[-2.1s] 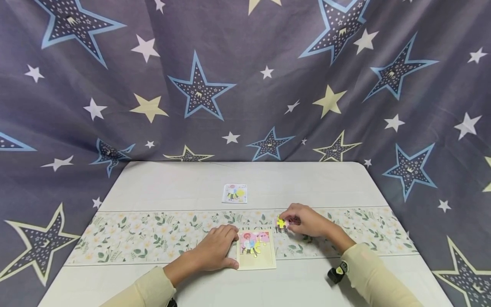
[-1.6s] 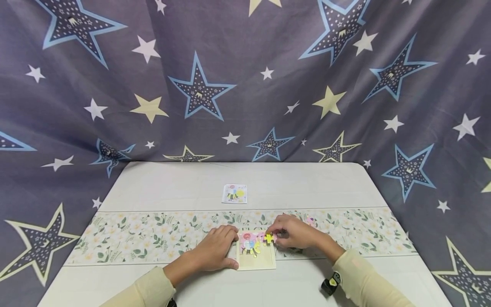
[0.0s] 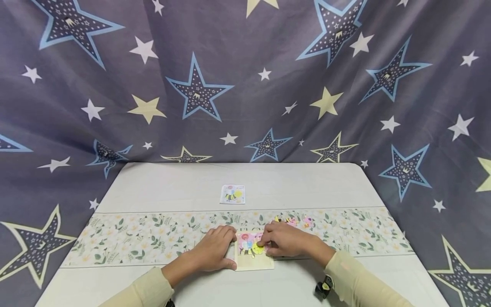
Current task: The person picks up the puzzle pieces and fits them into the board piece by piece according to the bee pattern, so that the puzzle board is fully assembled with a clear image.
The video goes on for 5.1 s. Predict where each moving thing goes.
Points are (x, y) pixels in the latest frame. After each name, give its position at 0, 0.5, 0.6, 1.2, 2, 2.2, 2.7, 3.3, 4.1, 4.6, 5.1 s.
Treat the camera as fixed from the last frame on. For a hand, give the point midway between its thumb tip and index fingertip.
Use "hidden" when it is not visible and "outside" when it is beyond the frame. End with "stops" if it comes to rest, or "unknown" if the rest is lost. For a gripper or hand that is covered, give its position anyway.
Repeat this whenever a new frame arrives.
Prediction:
pink puzzle piece with striped bee tail: (278, 220) (278, 221) (278, 221) (278, 223) (278, 223) (276, 223) (268, 230) (252, 245) (244, 260) stops
right hand: (257, 247) (264, 227) (266, 224) (271, 222) (271, 222) (269, 222) (263, 229) (247, 244) (239, 259) stops

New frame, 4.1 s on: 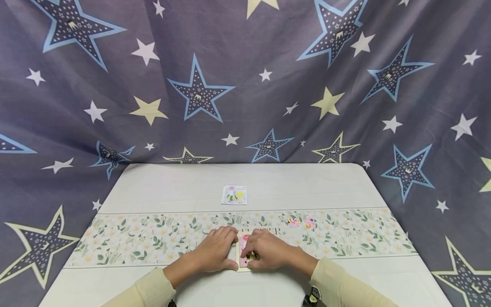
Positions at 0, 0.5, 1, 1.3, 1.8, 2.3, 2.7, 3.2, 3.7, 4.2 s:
right hand: (241, 260) (240, 262) (241, 261) (245, 251) (260, 234) (275, 226) (283, 222) stops

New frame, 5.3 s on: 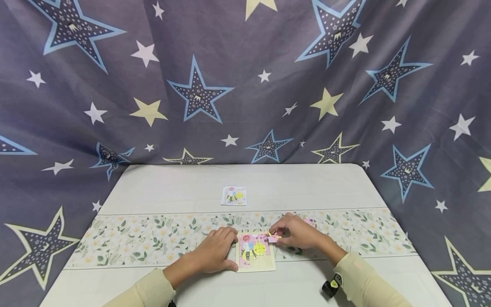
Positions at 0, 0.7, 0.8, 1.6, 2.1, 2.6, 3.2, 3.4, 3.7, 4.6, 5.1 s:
pink puzzle piece with bee belly: (273, 239) (260, 258) (258, 260) stops
right hand: (268, 237) (256, 257) (254, 259) (249, 262) (248, 262) (248, 259) (265, 236) (272, 232) (282, 226) (301, 222) (301, 222)

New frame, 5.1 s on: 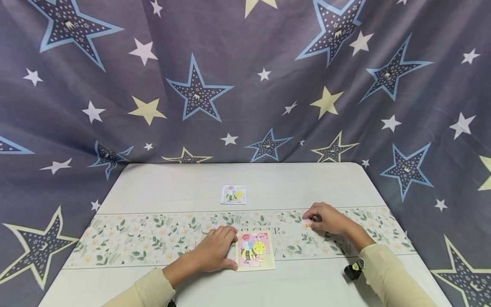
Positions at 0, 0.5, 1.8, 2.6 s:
pink puzzle piece with orange spot: (308, 223) (305, 223) (282, 240) (268, 256)
right hand: (301, 221) (297, 222) (275, 238) (261, 258)

